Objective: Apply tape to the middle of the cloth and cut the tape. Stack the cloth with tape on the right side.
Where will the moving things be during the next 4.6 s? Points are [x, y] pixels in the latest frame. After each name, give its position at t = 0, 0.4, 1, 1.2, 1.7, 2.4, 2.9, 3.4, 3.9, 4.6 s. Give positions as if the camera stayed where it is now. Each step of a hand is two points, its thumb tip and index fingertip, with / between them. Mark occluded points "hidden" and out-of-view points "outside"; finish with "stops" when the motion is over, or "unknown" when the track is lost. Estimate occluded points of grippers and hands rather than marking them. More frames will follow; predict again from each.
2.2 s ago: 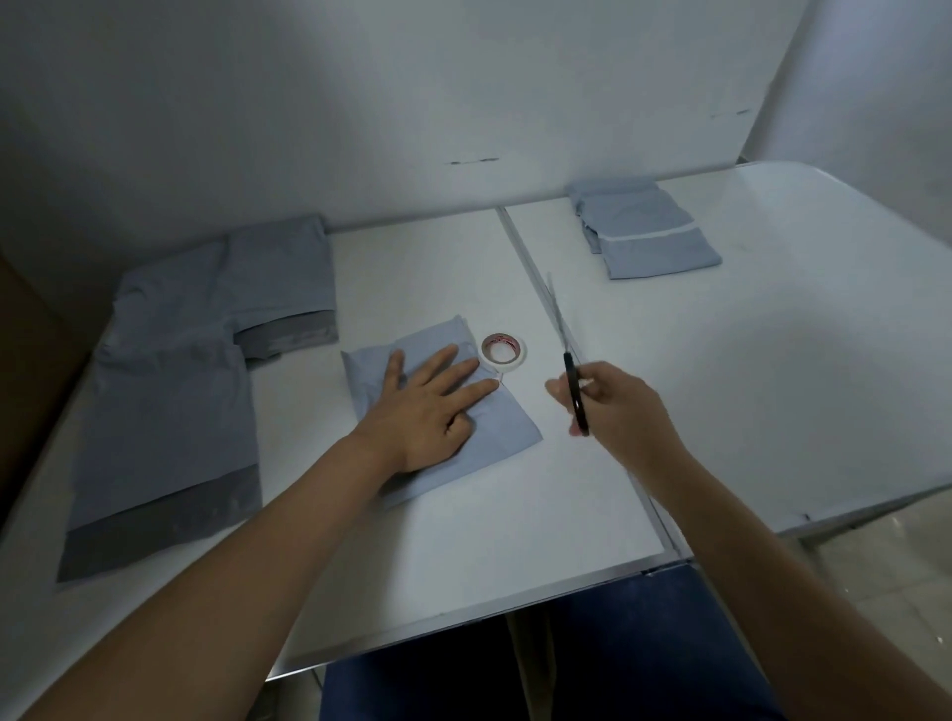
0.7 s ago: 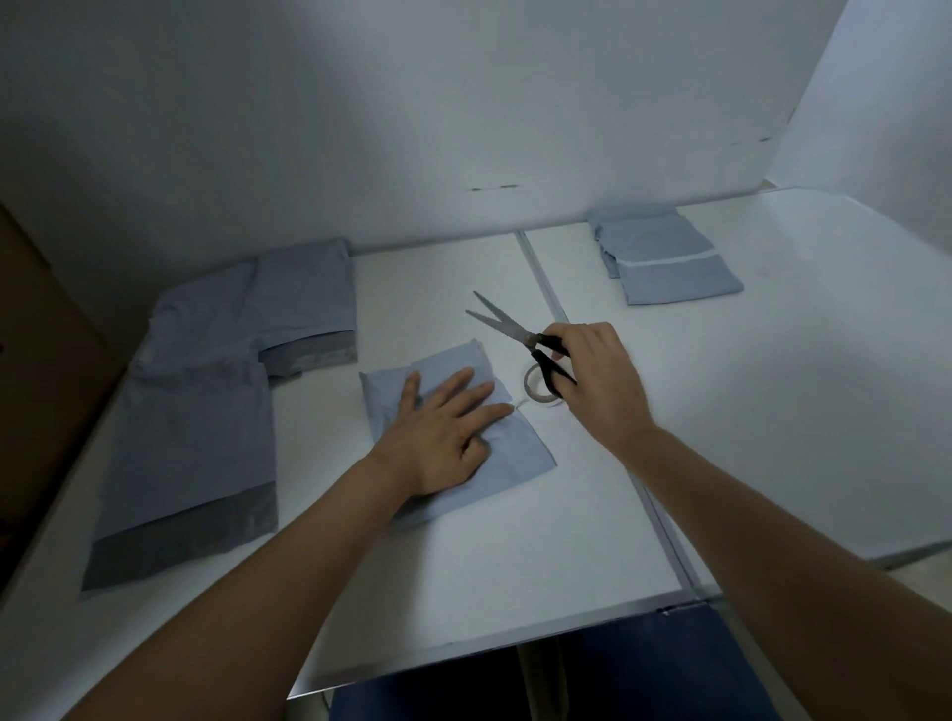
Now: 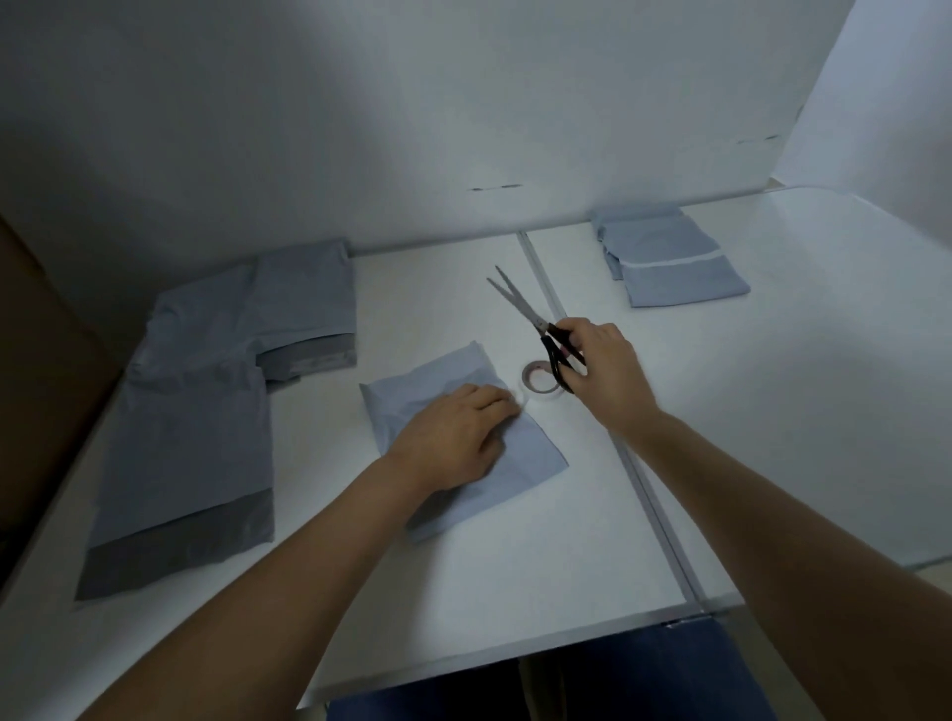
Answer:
black-handled scissors: [543, 330] [584, 419] [565, 447] [563, 447] [563, 450] [591, 373] [570, 367] [581, 375] stops
gray cloth: [464, 437] [464, 437] [464, 437] [464, 437] [464, 437] [464, 437] [464, 437] [464, 437] [464, 437] [438, 448]
left hand: [497, 433]/[512, 405] [497, 436]/[509, 414] [493, 434]/[507, 409] [493, 433]/[508, 407] [494, 434]/[509, 407] [489, 443]/[502, 416] [490, 438]/[506, 411] [461, 473]/[472, 430] [411, 496]/[409, 444] [353, 450]/[364, 459]
right hand: [554, 359]/[557, 334] [566, 430]/[592, 457] [545, 458]/[581, 480] [542, 457]/[575, 482] [544, 463]/[575, 484] [595, 386]/[625, 376] [580, 366]/[575, 358] [471, 473]/[487, 430] [469, 478]/[504, 413] [473, 479]/[504, 411]

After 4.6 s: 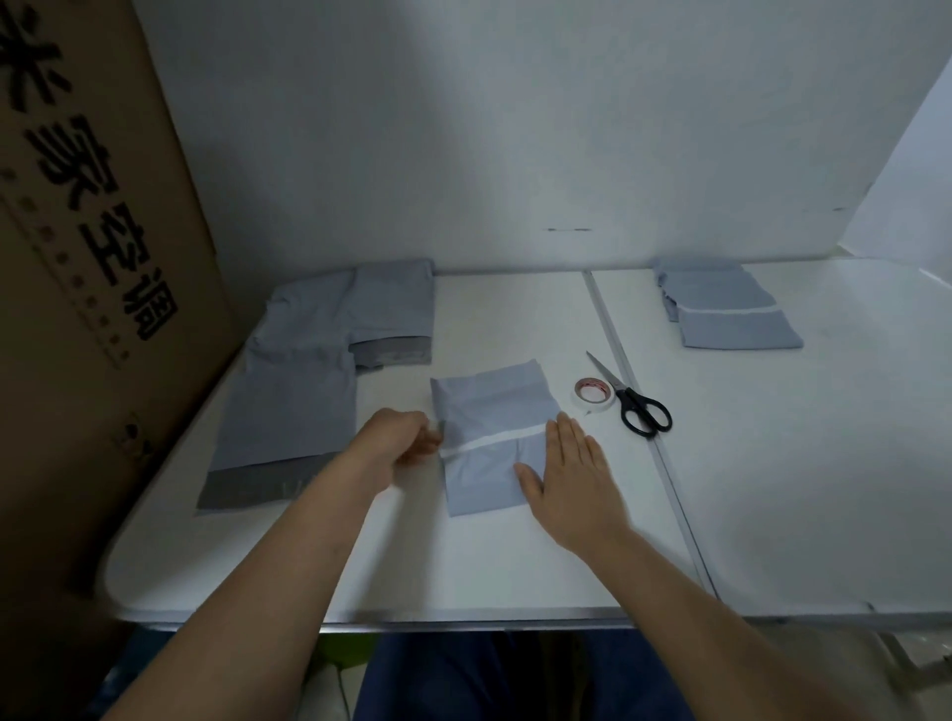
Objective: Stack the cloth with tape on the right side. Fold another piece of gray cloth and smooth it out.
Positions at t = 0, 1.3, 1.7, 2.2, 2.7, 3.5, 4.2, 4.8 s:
gray cloth: [497, 437] [502, 408] [507, 402] [711, 317] [767, 255] [749, 329] stops
left hand: [424, 428]/[434, 436] [461, 402]/[463, 402] [454, 379]/[454, 383] [639, 294]/[649, 303] [712, 241]/[719, 237] [723, 318]/[722, 285] [711, 334]/[711, 304] [399, 399]/[388, 359]
right hand: [526, 464]/[557, 416] [571, 405]/[545, 438] [554, 377]/[556, 380] [771, 294]/[762, 296] [803, 248]/[783, 256] [731, 313]/[738, 302] [725, 316]/[761, 295] [478, 377]/[489, 339]

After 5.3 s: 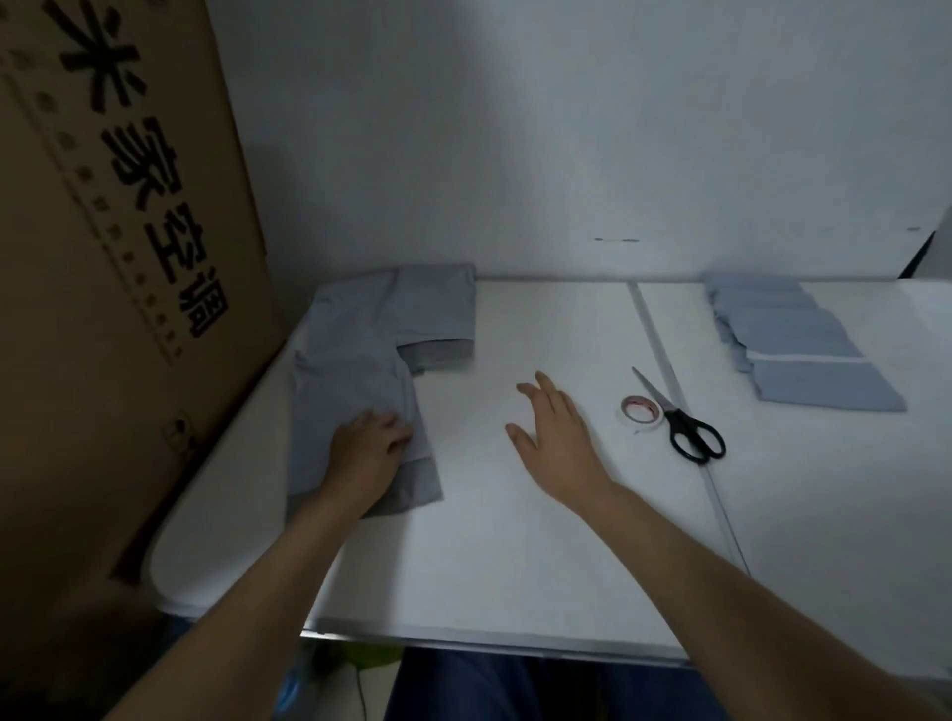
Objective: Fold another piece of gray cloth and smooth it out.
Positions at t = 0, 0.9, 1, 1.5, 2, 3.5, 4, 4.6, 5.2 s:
gray cloth: [357, 428] [542, 495] [544, 483] [542, 477] [541, 442] [537, 451] stops
left hand: [398, 440]/[409, 440] [567, 462]/[578, 427] [571, 449]/[579, 416] [462, 534]/[493, 516] [475, 483]/[478, 496] [473, 499]/[478, 480] [482, 508]/[520, 466] stops
right hand: [512, 425]/[521, 385] [570, 445]/[564, 420] [572, 436]/[567, 411] [600, 500]/[579, 504] [634, 522]/[611, 491] [610, 491]/[601, 478] [578, 502]/[566, 489] [583, 536]/[571, 519] [596, 507]/[587, 482]

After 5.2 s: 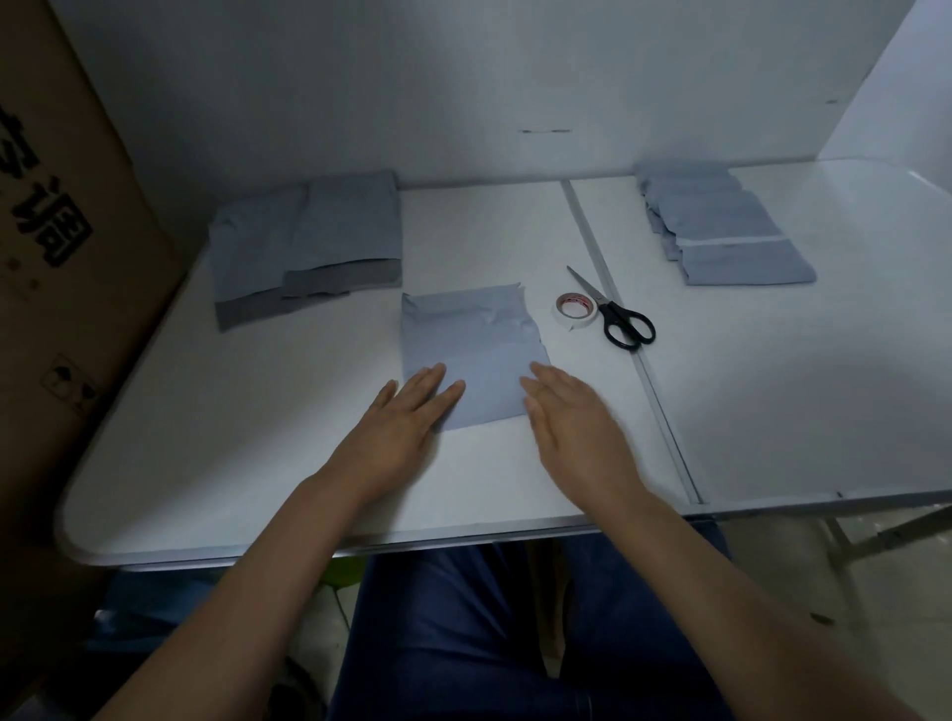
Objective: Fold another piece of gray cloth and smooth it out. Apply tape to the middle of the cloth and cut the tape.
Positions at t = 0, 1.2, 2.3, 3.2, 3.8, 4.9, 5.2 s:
white tape roll: [574, 309] [574, 309] [574, 309] [574, 309] [567, 316] [501, 288] [471, 279]
left hand: [422, 413]/[456, 372] [448, 440]/[464, 412] [455, 404]/[469, 372] [456, 405]/[467, 377] [442, 338]/[464, 322] [464, 301]/[476, 310] [441, 294]/[444, 299]
right hand: [532, 398]/[525, 379] [475, 409]/[487, 359] [474, 410]/[491, 358] [541, 360]/[551, 333] [574, 297]/[570, 291] [510, 270]/[509, 262] [470, 259]/[479, 253]

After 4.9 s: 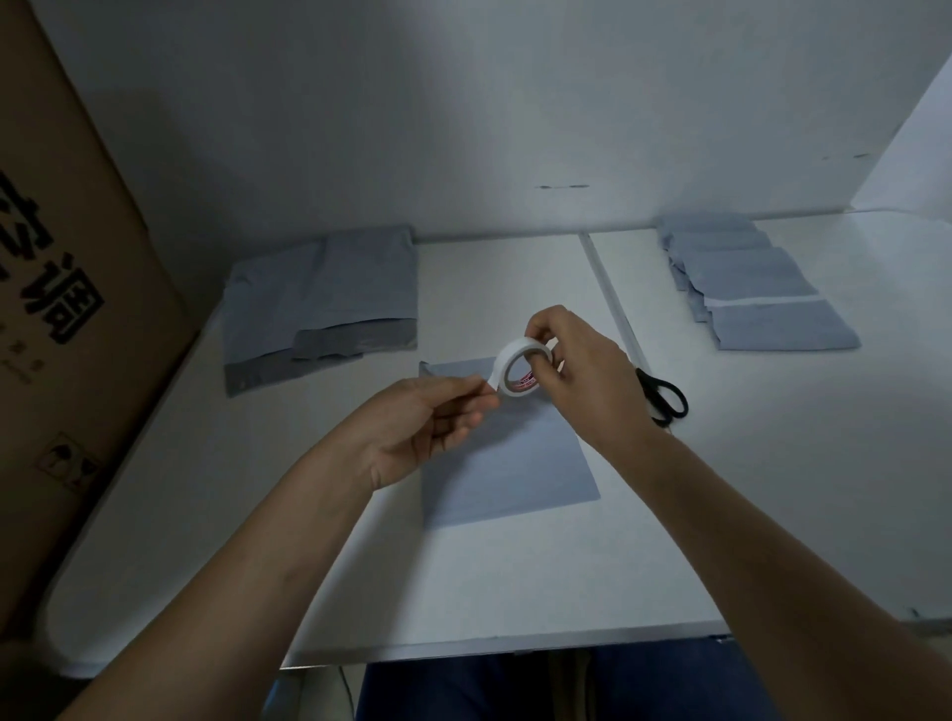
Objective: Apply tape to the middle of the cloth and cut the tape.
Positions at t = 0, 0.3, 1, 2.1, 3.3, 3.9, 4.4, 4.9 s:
white tape roll: [522, 367] [488, 358] [455, 339] [441, 388] [475, 414] stops
left hand: [482, 381]/[495, 391] [458, 373]/[461, 379] [424, 356]/[427, 363] [413, 398]/[411, 409] [414, 428]/[411, 448] [410, 432]/[404, 450] [413, 434]/[404, 447] [418, 438]/[398, 451]
right hand: [532, 348]/[531, 339] [489, 339]/[498, 331] [472, 303]/[454, 340] [446, 365]/[443, 393] [458, 396]/[489, 408] [452, 404]/[485, 406] [447, 407]/[477, 404] [446, 409]/[475, 404]

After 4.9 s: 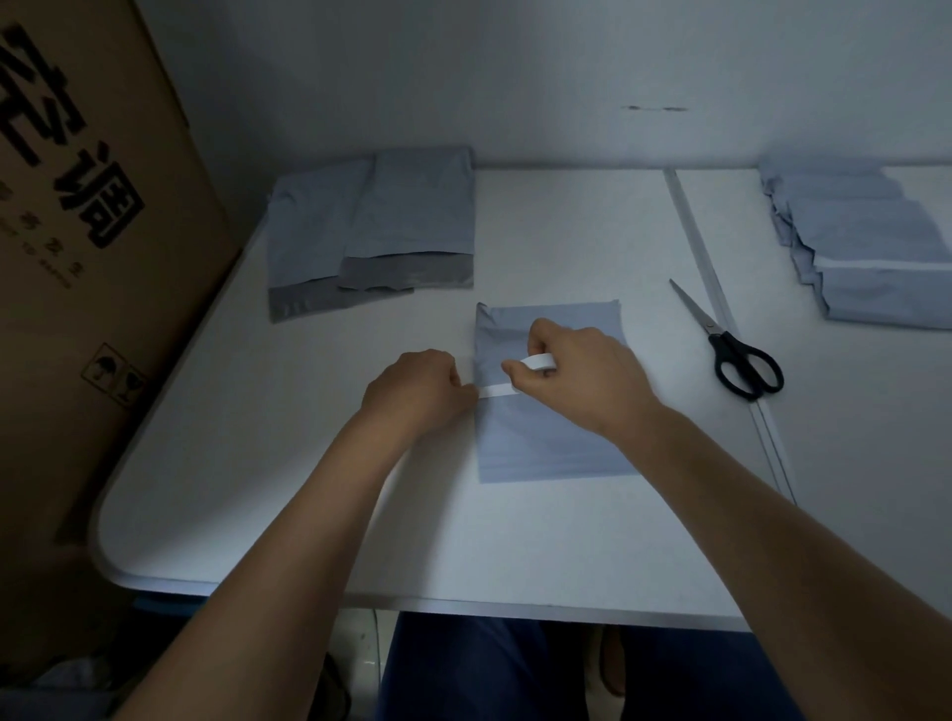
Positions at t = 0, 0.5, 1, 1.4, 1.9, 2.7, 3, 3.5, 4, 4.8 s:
white tape roll: [537, 370] [537, 367] [536, 373] [552, 368] [558, 362] [571, 362] [570, 360] [574, 364] [577, 367] [592, 362]
left hand: [471, 385]/[450, 398] [484, 389]/[498, 390] [490, 409]/[503, 400] [489, 405]/[495, 407] [492, 406]/[498, 404] [492, 407]/[495, 404] [484, 410]/[499, 391] [494, 405]/[518, 390] [520, 401]/[533, 387] [520, 401]/[532, 385]
right hand: [509, 358]/[540, 356] [506, 357]/[539, 357] [507, 344]/[536, 361] [519, 347]/[545, 351] [522, 349]/[557, 347] [547, 352]/[570, 346] [546, 353]/[572, 343] [553, 338]/[576, 354] [551, 342]/[576, 352] [565, 343]/[593, 325]

